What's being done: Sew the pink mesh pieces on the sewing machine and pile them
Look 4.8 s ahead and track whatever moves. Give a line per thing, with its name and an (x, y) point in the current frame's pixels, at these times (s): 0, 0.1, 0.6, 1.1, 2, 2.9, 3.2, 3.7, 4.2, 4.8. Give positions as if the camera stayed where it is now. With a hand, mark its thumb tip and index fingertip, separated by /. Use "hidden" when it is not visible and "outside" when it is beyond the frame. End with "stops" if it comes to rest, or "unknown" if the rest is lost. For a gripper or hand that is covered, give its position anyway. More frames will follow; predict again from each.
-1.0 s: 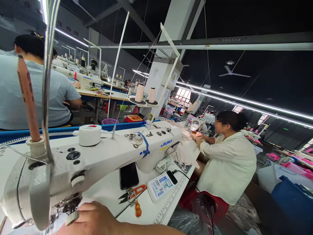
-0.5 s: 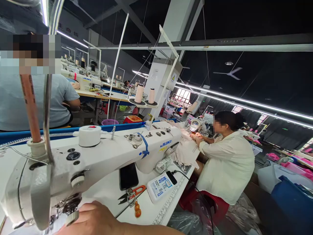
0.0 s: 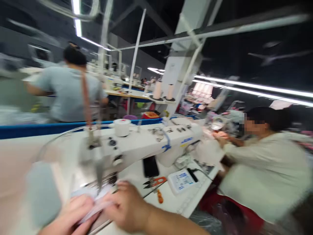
pale pink mesh piece: (98, 206) (103, 203) (104, 218) (100, 229) (97, 223) (101, 209) (96, 209) (99, 230) (98, 234) (99, 229)
left hand: (99, 208)/(111, 203) (95, 218)/(97, 228) (96, 228)/outside outside (89, 230)/(89, 232) (90, 215)/(91, 214) (98, 219)/(89, 202) outside outside outside
right hand: (104, 207)/(106, 210) (109, 204)/(104, 213) (107, 215)/(102, 229) outside (110, 216)/(98, 221) (109, 207)/(103, 201) (110, 207)/(102, 200) (111, 218)/(95, 231) (112, 215)/(98, 229) (114, 212)/(95, 219)

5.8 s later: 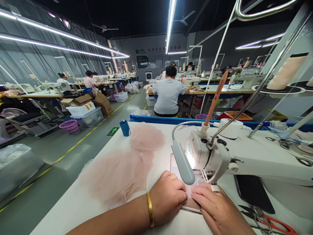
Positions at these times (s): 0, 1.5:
pale pink mesh piece: (190, 195) (187, 182)
left hand: (185, 197)/(184, 201) (183, 187)/(184, 182)
right hand: (204, 201)/(191, 196) (200, 191)/(190, 177)

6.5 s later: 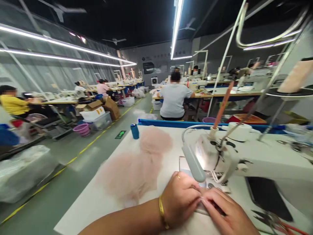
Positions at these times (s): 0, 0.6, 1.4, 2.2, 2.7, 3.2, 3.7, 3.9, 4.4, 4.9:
pale pink mesh piece: (198, 208) (202, 213) stops
left hand: (201, 198)/(201, 199) (199, 195)/(202, 198) (198, 194)/(199, 200) (198, 194)/(203, 199) (200, 195)/(207, 192) stops
right hand: (210, 206)/(208, 211) (207, 201)/(207, 209) (208, 202)/(205, 198) (208, 200)/(207, 205) (208, 201)/(208, 207) (208, 200)/(208, 207) (209, 201)/(209, 209) (208, 201)/(209, 208) (209, 200)/(210, 209) (209, 203)/(209, 211)

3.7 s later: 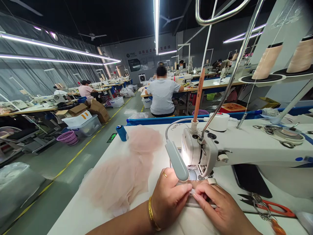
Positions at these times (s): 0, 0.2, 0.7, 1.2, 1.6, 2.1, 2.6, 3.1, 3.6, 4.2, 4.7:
left hand: (187, 188)/(193, 188) (188, 189)/(193, 189) (187, 190)/(193, 190) (186, 189)/(193, 188) (188, 191)/(193, 192) (188, 192)/(191, 194) (187, 191)/(192, 193) (185, 195)/(197, 186) (186, 192)/(191, 195) (187, 191)/(192, 197) (186, 195)/(199, 190)
right hand: (197, 194)/(198, 201) (197, 194)/(198, 201) (197, 193)/(199, 201) (197, 196)/(198, 204) (198, 196)/(198, 202) (197, 196)/(197, 201) (198, 194)/(197, 199) (202, 196)/(195, 200) (204, 201)/(194, 201) stops

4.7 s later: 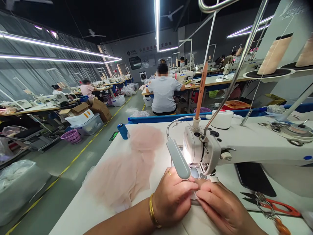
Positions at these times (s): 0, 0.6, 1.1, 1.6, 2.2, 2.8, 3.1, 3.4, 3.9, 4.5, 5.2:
left hand: (187, 193)/(201, 188) (187, 192)/(193, 194) (190, 192)/(197, 195) (188, 193)/(194, 197) (190, 190)/(193, 197) (191, 192)/(195, 198) (193, 193)/(195, 199) (193, 192)/(195, 200) (190, 193)/(200, 194) (190, 193)/(194, 196) (191, 194)/(197, 196)
right hand: (205, 198)/(195, 198) (204, 198)/(196, 199) (205, 196)/(197, 198) (206, 197)/(196, 196) (206, 198)/(198, 199) (205, 197)/(198, 199) (206, 196)/(199, 200) (206, 198)/(197, 200) (205, 197)/(199, 202) (205, 196)/(200, 204) (204, 195)/(201, 205)

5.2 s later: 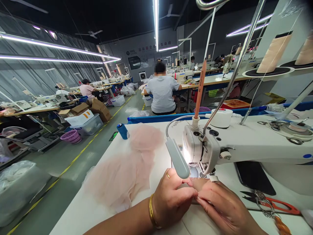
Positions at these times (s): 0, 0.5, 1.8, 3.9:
pale pink mesh piece: (195, 210) (194, 210) (195, 209) (212, 229)
left hand: (191, 194)/(197, 196) (190, 191)/(194, 197) (192, 192)/(194, 198) outside/(211, 234)
right hand: (204, 195)/(201, 204) (204, 195)/(200, 203) (204, 197)/(199, 203) (208, 216)/(219, 226)

